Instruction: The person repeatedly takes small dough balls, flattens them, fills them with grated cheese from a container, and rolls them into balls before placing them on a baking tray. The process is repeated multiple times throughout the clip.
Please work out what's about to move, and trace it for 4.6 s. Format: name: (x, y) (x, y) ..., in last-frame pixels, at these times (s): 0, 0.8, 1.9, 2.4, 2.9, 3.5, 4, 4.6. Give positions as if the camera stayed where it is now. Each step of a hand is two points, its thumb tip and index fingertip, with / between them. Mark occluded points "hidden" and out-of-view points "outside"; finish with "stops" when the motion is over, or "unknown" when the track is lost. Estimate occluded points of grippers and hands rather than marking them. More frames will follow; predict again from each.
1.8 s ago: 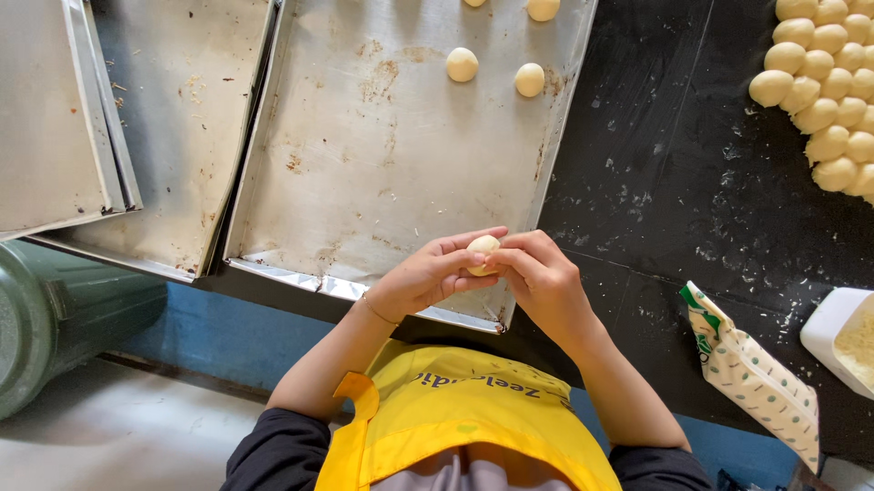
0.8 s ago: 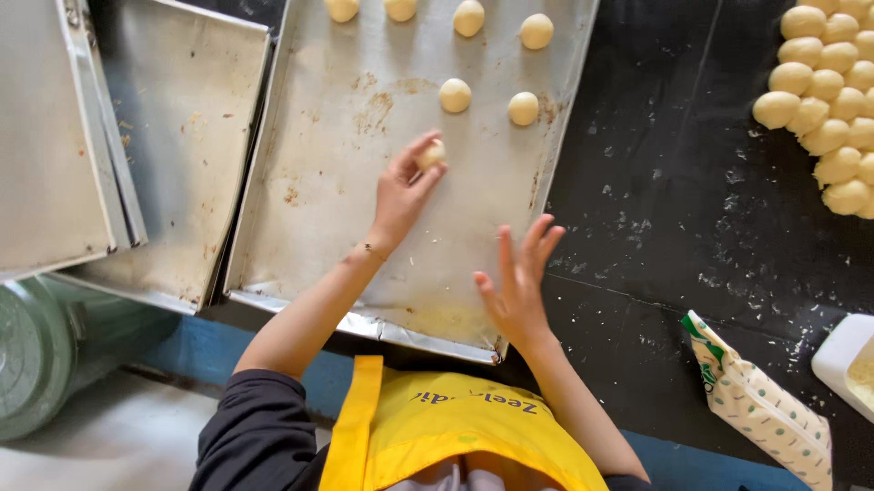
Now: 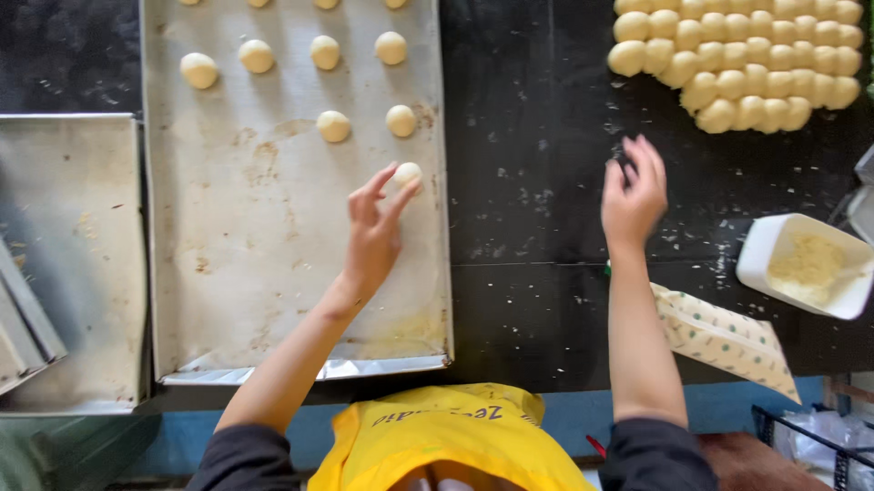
dough ball: (627, 57) (664, 228) (607, 341) (585, 327) (629, 357) (628, 312) (576, 298) (601, 285)
green-dotted piping bag: (713, 336) (713, 336) (725, 346) (739, 347) (739, 347) (739, 347) (739, 347) (735, 339)
left hand: (389, 213)/(416, 184) (396, 289)/(400, 273) (558, 337)/(577, 323) (574, 323)/(583, 311) (611, 352)/(626, 333) (618, 313)/(608, 282) (571, 298)/(569, 282) (605, 300)/(579, 263)
right hand: (611, 162)/(625, 143) (653, 239)/(683, 214) (630, 316)/(595, 286) (586, 328)/(590, 307) (628, 350)/(631, 347) (663, 345)/(696, 292) (631, 326)/(638, 272) (624, 305)/(622, 301)

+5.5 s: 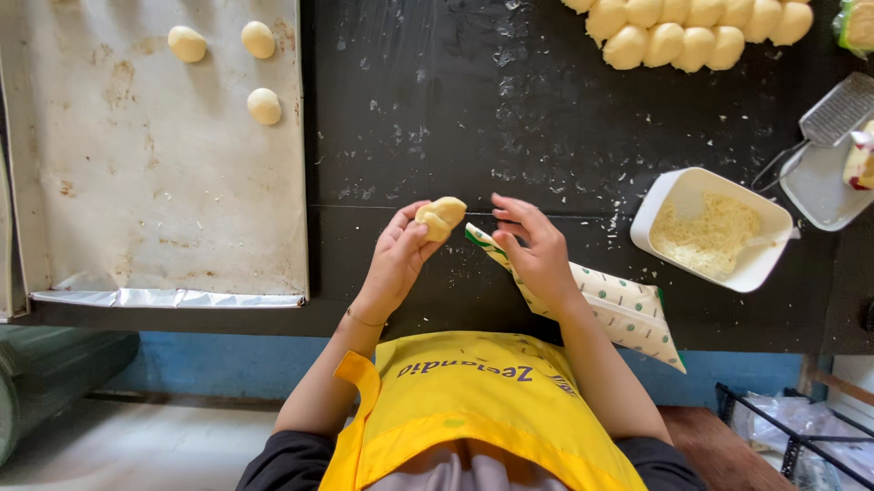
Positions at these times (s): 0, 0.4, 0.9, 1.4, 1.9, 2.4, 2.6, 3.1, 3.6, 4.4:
dough ball: (440, 217) (511, 261) (574, 219) (629, 193) (686, 195) (691, 199) (695, 194) (688, 202) (696, 206) (777, 176)
left hand: (424, 229)/(430, 203) (466, 254)/(499, 243) (546, 232)/(559, 194) (599, 203)/(614, 173) (662, 205)/(676, 172) (671, 208)/(681, 178) (671, 201)/(680, 171) (665, 188)/(678, 180) (672, 193)/(670, 173) (738, 194)/(759, 146)
right hand: (492, 235)/(494, 203) (542, 245)/(536, 233) (644, 222)/(644, 207) (708, 217)/(718, 201) (720, 192)/(724, 193) (738, 200)/(735, 194) (760, 215)/(743, 210) (698, 207)/(708, 191) (720, 217)/(729, 196) (771, 184)/(802, 155)

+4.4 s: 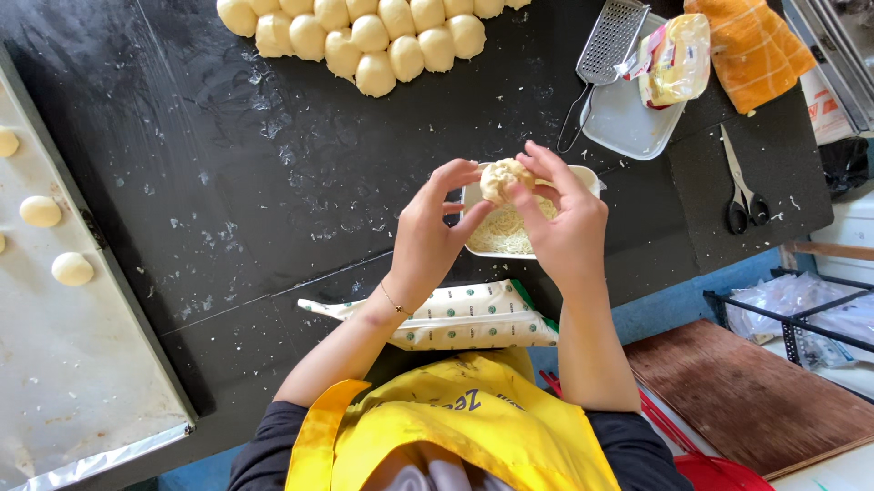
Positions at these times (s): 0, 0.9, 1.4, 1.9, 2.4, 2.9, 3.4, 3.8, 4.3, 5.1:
dough ball: (505, 180) (485, 231) (490, 226) (479, 238) (446, 361) (369, 404) outside (65, 469) (52, 487) (7, 435)
left hand: (490, 203)/(475, 160) (490, 244)/(494, 212) (490, 229)/(472, 189) (468, 228)/(455, 193) (454, 414)/(475, 349) (371, 410)/(364, 394) (161, 466)/outside (64, 465)/(71, 419) (84, 464)/(70, 410) (29, 436)/(41, 393)
right hand: (509, 186)/(525, 148) (491, 229)/(482, 233) (508, 220)/(506, 226) (481, 267)/(501, 239) (453, 351)/(465, 336) (379, 405)/(371, 385) (166, 479)/(159, 477) (58, 488)/(28, 485) outside outside

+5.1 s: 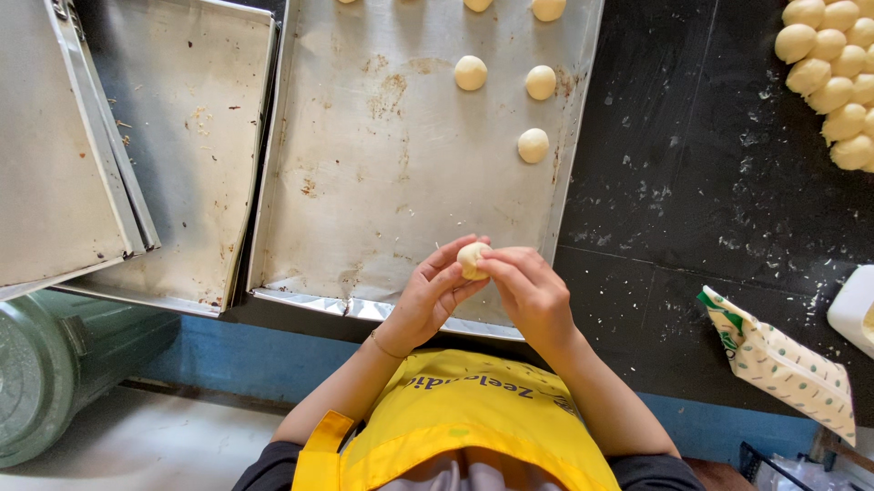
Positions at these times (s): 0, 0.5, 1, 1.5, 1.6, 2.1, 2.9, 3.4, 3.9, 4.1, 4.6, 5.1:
dough ball: (474, 259) (468, 251) (471, 265) (469, 271) (470, 272) (465, 255) (466, 251) (463, 251) (459, 246) (478, 237) (522, 205) (525, 197)
left hand: (465, 268)/(470, 235) (463, 254)/(465, 224) (458, 260)/(465, 232) (464, 271)/(481, 245) (466, 278)/(485, 251) (454, 253)/(466, 230) (459, 243)/(475, 214) (453, 246)/(468, 216) (449, 224)/(459, 216) (486, 241)/(455, 211) (455, 229)/(444, 194) (515, 218)/(538, 197)
right hand: (488, 263)/(474, 264) (481, 258)/(467, 261) (480, 264)/(465, 267) (475, 268)/(466, 275) (473, 273)/(470, 279) (478, 261)/(470, 257) (479, 254)/(465, 257) (479, 249)/(462, 254) (481, 251)/(468, 241) (483, 245)/(483, 220) (517, 210)/(526, 174) (631, 205)/(656, 179)

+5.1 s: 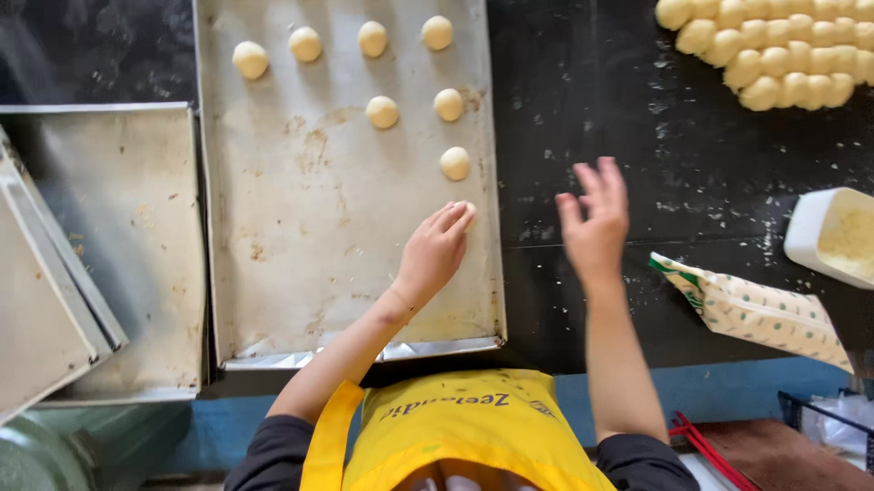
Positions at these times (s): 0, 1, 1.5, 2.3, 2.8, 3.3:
dough ball: (759, 94) (759, 94) (749, 91) (715, 257) (634, 296) (691, 291)
green-dotted piping bag: (762, 314) (762, 314) (762, 314) (762, 314) (762, 314) (828, 294)
left hand: (459, 234)/(474, 210) (450, 261)/(448, 239) (470, 242)/(456, 217) (565, 276)/(551, 249) (628, 302)/(626, 264) (686, 302)/(700, 278)
right hand: (563, 197)/(576, 168) (727, 121)/(784, 85) (727, 99)/(757, 73) (723, 270)/(730, 247) (651, 334)/(686, 276) (736, 248)/(772, 220)

